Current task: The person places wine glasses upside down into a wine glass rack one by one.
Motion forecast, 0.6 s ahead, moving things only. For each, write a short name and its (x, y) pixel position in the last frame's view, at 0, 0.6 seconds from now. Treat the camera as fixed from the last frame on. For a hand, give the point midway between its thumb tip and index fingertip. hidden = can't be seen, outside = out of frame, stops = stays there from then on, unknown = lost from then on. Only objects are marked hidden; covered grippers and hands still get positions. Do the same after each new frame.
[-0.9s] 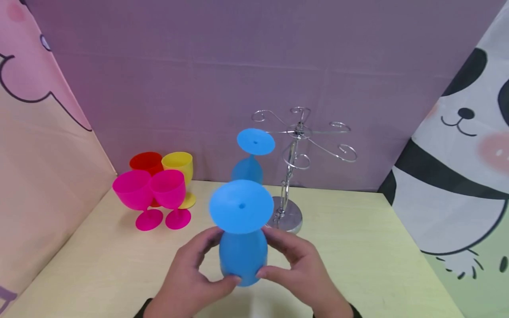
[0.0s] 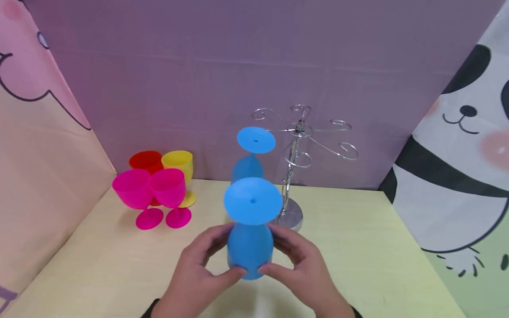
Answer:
blue plastic wine glass: (251, 232) (282, 224)
left hand: (244, 242) (271, 235)
right hand: (265, 242) (292, 237)

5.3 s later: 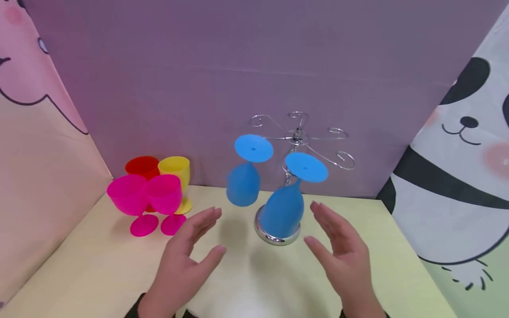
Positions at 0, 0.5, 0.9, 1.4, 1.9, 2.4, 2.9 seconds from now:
left hand: (223, 227) (216, 224) (205, 224) (201, 224) (172, 209) (126, 197) (132, 191)
right hand: (314, 220) (322, 225) (333, 214) (347, 184) (351, 168) stops

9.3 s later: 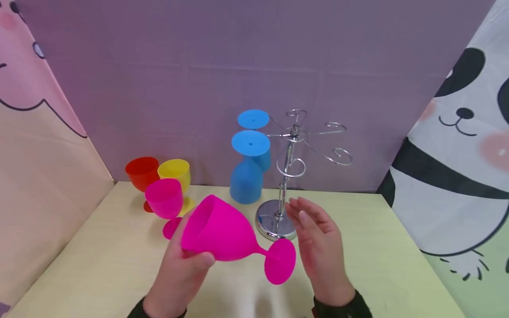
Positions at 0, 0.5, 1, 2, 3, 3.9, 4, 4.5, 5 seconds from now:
pink plastic wine glass: (231, 236) (228, 226) (240, 230) (261, 231) (273, 255) (269, 260) (268, 261) (267, 259) (249, 238)
left hand: (214, 220) (204, 220) (217, 225) (227, 223) (249, 244) (263, 265) (262, 266) (261, 264) (246, 243)
right hand: (300, 205) (275, 222) (282, 224) (304, 214) (289, 223) (280, 232) (278, 232) (275, 230) (265, 232)

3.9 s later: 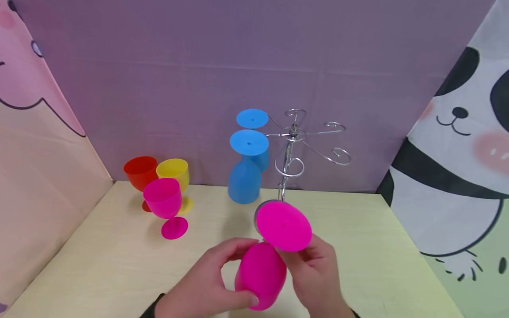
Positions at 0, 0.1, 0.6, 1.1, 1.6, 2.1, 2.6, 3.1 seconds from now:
pink plastic wine glass: (267, 260) (266, 261) (265, 259) (247, 238) (247, 230) (256, 232) (285, 214) (303, 197)
left hand: (261, 265) (261, 266) (259, 264) (244, 243) (244, 237) (251, 238) (276, 221) (293, 206)
right hand: (278, 232) (276, 231) (274, 230) (264, 231) (257, 231) (264, 235) (293, 217) (311, 201)

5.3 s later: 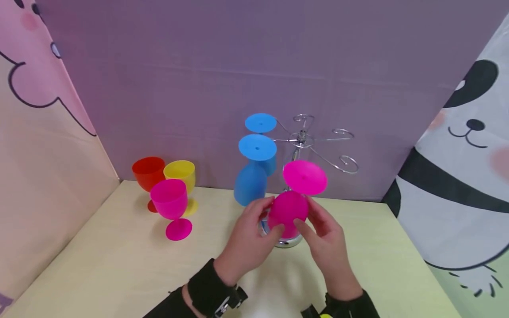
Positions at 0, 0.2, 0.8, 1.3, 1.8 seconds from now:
left hand: (283, 211) (281, 214) (258, 221) (228, 217) (157, 192)
right hand: (301, 207) (302, 208) (317, 214) (325, 216) (345, 217)

